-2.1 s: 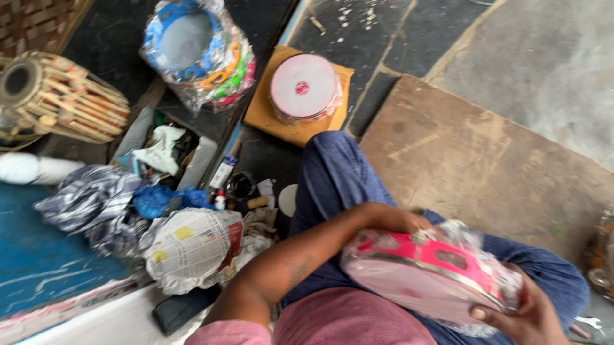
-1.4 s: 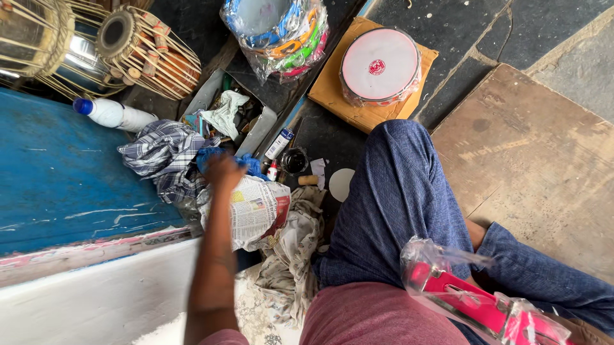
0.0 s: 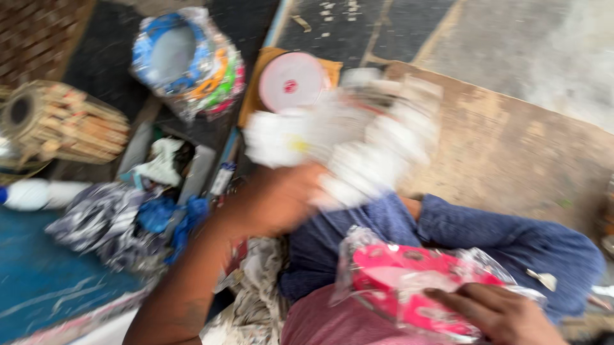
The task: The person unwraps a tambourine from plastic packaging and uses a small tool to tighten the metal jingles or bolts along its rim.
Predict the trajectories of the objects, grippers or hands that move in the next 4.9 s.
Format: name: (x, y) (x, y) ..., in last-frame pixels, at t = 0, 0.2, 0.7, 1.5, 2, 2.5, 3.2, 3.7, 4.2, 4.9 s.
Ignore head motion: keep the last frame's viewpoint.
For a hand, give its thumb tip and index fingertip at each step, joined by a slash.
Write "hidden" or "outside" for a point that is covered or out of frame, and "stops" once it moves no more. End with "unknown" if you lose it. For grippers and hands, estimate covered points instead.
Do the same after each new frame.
pink tambourine in plastic wrap: (422, 286) (423, 312) (428, 301) (422, 302) (446, 283) (566, 230) (539, 196) (536, 189) (516, 201) (515, 208)
newspaper sheet: (345, 139) (448, 249) (424, 270) (424, 285) (439, 260) (551, 226) (526, 186) (520, 182) hidden hidden
blue tambourine in plastic wrap: hidden hidden outside outside outside outside outside outside (534, 189) (514, 193)
left hand: (306, 205)/(317, 189) (430, 285)/(423, 273) (411, 336)/(422, 298) (391, 342)/(405, 328) (391, 304)/(412, 275) (476, 255)/(481, 252) (473, 221)/(487, 219) (474, 216)/(475, 218) (473, 226)/(474, 226) (485, 231)/(517, 219)
right hand: (458, 331)/(439, 288) outside/(427, 307) outside/(447, 285) outside/(448, 324) (463, 338)/(464, 302) (526, 316)/(544, 282) outside outside (525, 240)/(548, 218) (499, 265)/(490, 210)

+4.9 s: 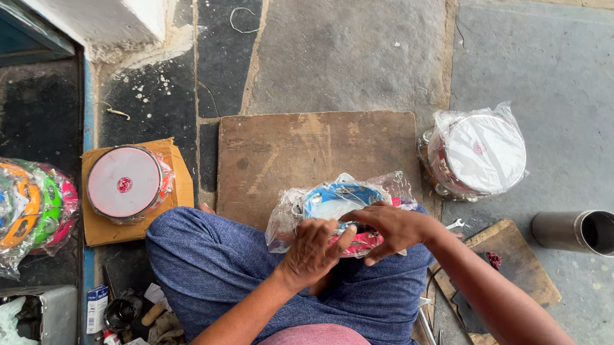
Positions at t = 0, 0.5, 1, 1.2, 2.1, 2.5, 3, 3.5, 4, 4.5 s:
pink tambourine in plastic wrap: (345, 224) (345, 216) (362, 163) (394, 122) (472, 69) (460, 85) (447, 91) (440, 80) stops
blue tambourine in plastic wrap: (345, 206) (349, 195) hidden hidden hidden (471, 53) (447, 71) hidden hidden hidden
clear plastic bag: (132, 188) (132, 188) (132, 188) (132, 188) (132, 188) (132, 188) (132, 188) (132, 188) (130, 194) (121, 177)
left hand: (344, 247)/(353, 230) (343, 244)/(349, 213) (308, 172)/(283, 136) (273, 181)/(258, 158) (189, 229)/(180, 211) (191, 228)/(183, 212) (195, 220)/(187, 207) (112, 232)/(95, 229) (92, 211)/(88, 222) (63, 217)/(58, 218)
right hand: (368, 266)/(344, 221) (371, 236)/(358, 210) (396, 192)/(411, 160) (436, 139)/(444, 116) (490, 61)/(501, 49) (448, 78)/(454, 75) (418, 110)/(427, 87) (396, 124)/(401, 112) (200, 206)/(196, 188) (150, 177)/(158, 162)

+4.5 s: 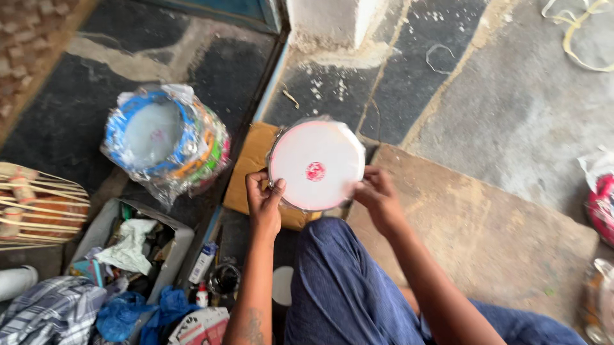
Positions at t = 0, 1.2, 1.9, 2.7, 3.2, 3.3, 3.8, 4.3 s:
orange-red tambourine with white head: (316, 166) outside outside outside outside outside outside outside
clear plastic bag: (319, 167) outside outside outside outside outside outside outside
left hand: (281, 183)/(269, 178) (504, 335)/(499, 342) (488, 325)/(487, 328) (476, 303)/(468, 318) (505, 331)/(486, 338) (508, 333)/(486, 340) outside outside/(492, 344)
right hand: (356, 184)/(359, 171) outside outside outside outside outside outside outside

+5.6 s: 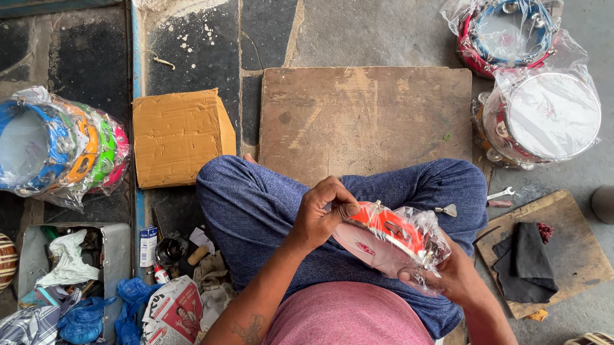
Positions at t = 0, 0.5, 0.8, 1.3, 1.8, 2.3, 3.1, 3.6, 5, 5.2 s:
orange-red tambourine with white head: (386, 240) (388, 243) (383, 245) (386, 247) (406, 237) (405, 241) (413, 222) (423, 214) (397, 248) (411, 236)
clear plastic bag: (403, 243) (399, 245) (398, 247) (401, 248) (412, 242) (413, 236) (414, 215) (403, 196) (339, 211) (314, 201)
left hand: (361, 212)/(352, 209) (362, 225)/(363, 212) (362, 215)/(357, 212) (365, 219)/(360, 215) (341, 209)/(345, 209) (334, 207)/(340, 195) (330, 201)/(334, 204) (315, 194)/(310, 196) (332, 193)/(337, 191) (259, 173)/(263, 177)
right hand: (405, 275)/(408, 229) (399, 284)/(407, 247) (401, 288)/(404, 252) (412, 287)/(409, 249) (437, 274)/(439, 231) (453, 267)/(441, 211) (465, 242)/(457, 221) (475, 233)/(466, 216) (437, 260)/(426, 222) (454, 248)/(447, 212)

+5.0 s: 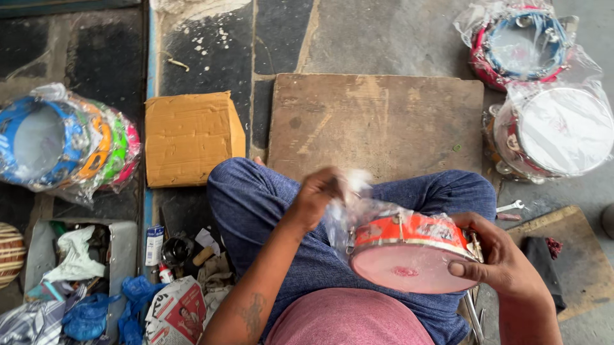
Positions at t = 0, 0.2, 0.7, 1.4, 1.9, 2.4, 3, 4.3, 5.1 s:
orange-red tambourine with white head: (413, 253) (428, 243) (372, 221) (374, 215) (383, 219) (381, 201) (373, 209) (370, 211) (367, 210)
clear plastic bag: (355, 211) (331, 199) (256, 213) (214, 300) (199, 294) stops
small metal tuning key: (473, 224) (473, 224) (473, 224) (473, 224) (473, 224) (473, 224) (468, 224) (389, 216) (385, 214)
left hand: (350, 192)/(355, 191) (279, 166)/(283, 170) (188, 215)/(196, 220) (153, 267)/(146, 266) (396, 262)/(398, 196) (400, 224)/(389, 169) (383, 235)/(372, 187) (378, 224)/(374, 187) (375, 218)/(370, 186)
right hand: (453, 269)/(444, 230) (473, 259)/(467, 222) (419, 219)/(398, 200) (424, 209)/(409, 181) (386, 232)/(394, 204) (440, 201)/(445, 174) (464, 225)/(468, 219) (392, 223)/(397, 216) (387, 223)/(393, 214)

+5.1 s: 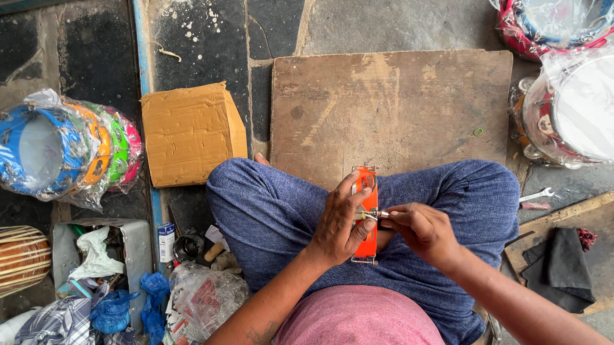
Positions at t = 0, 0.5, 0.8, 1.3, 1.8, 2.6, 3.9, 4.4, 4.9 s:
orange-red tambourine with white head: (365, 215) (366, 215) (366, 221) (369, 223) (373, 240) (378, 228) (383, 235) (384, 240) (365, 245)
small metal tuning key: (386, 215) (387, 216) (387, 229) (392, 232) (395, 270) (408, 226) (411, 237) (412, 244) (407, 276)
left hand: (374, 222)/(368, 188) (375, 225)/(368, 189) (379, 239)/(371, 200) (380, 244)/(373, 204) (382, 206)/(382, 198) (386, 223)/(382, 220) (353, 222)/(341, 219) (358, 212)/(357, 198) (376, 209)/(382, 206)
right hand: (388, 224)/(394, 215) (393, 216)/(396, 217) (390, 227)/(394, 234) (397, 227)/(391, 245) (402, 277)/(401, 272) (420, 232)/(427, 231) (423, 234)/(425, 238) (421, 242)/(425, 246) (413, 284)/(419, 278)

